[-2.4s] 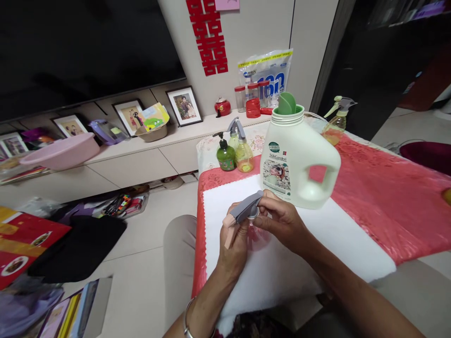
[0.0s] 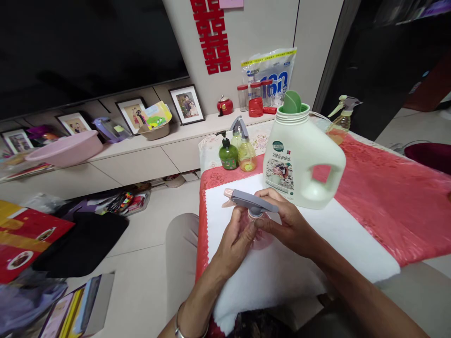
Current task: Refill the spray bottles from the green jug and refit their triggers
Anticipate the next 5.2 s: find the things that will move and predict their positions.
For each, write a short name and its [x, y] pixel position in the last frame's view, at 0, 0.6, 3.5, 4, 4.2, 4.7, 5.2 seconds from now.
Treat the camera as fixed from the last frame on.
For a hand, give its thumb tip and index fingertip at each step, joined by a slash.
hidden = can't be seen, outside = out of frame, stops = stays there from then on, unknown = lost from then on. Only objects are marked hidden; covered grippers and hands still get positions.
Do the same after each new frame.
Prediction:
clear pink spray bottle: [259, 235] [255, 232] [366, 141] [362, 140] [361, 139] stops
grey and peach spray trigger: [252, 203] [253, 203] [394, 113] [385, 113] [381, 112] [372, 112] [372, 112]
left hand: [258, 219]/[257, 202] [274, 235]/[262, 205] [258, 193]/[254, 187] [261, 189]/[257, 189] [263, 190]/[259, 189] [262, 195]/[260, 191] [256, 196]/[256, 188]
right hand: [253, 219]/[246, 212] [251, 217]/[251, 215] [354, 145]/[385, 124] unknown

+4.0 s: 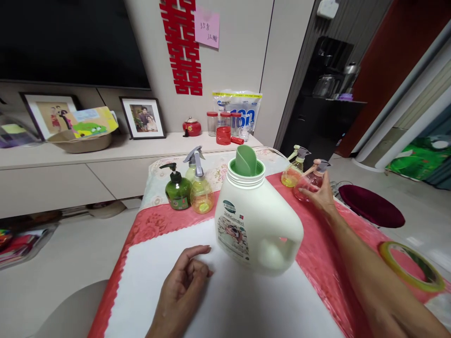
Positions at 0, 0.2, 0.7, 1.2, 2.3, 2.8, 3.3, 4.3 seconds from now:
grey and peach spray trigger: [330, 169] [327, 169] [321, 167] stops
clear yellow spray bottle: [201, 195] [201, 195] [201, 195] [201, 195] [204, 199] [204, 202] [180, 283] [211, 298]
grey and pale green spray trigger: [198, 164] [198, 164] [198, 164] [198, 164] [198, 167] [196, 167] [157, 231] [194, 297]
left hand: [209, 259]/[206, 250] [211, 261]/[209, 252] [210, 267]/[210, 254] [198, 275]/[202, 255] [202, 183]/[192, 162] [199, 182]/[192, 165] [170, 254]/[157, 223] [232, 308]/[212, 277]

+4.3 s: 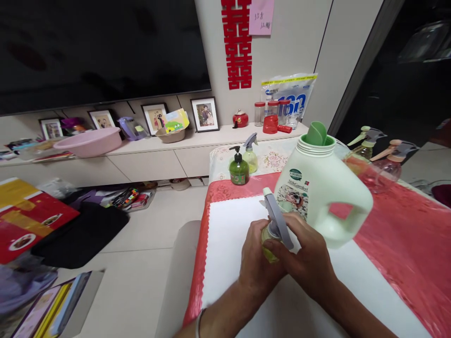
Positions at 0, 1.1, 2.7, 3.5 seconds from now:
grey and pale green spray trigger: [277, 220] [273, 223] [274, 237] [282, 233]
right hand: [268, 236]/[270, 225] [269, 236]/[276, 201] [271, 239]/[280, 196] [272, 243]/[277, 196]

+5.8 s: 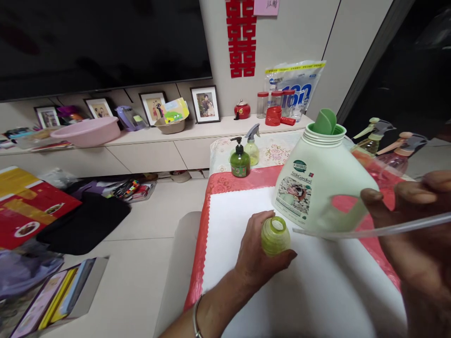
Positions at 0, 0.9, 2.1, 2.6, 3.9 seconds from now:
clear yellow spray bottle: [276, 238] [279, 254] stops
grey and pale green spray trigger: hidden [323, 221] [296, 244] [292, 232] [250, 190]
left hand: [291, 256]/[274, 215] [277, 248]/[274, 221] [272, 247]/[268, 231] [279, 254]/[278, 238] [246, 207]/[243, 198]

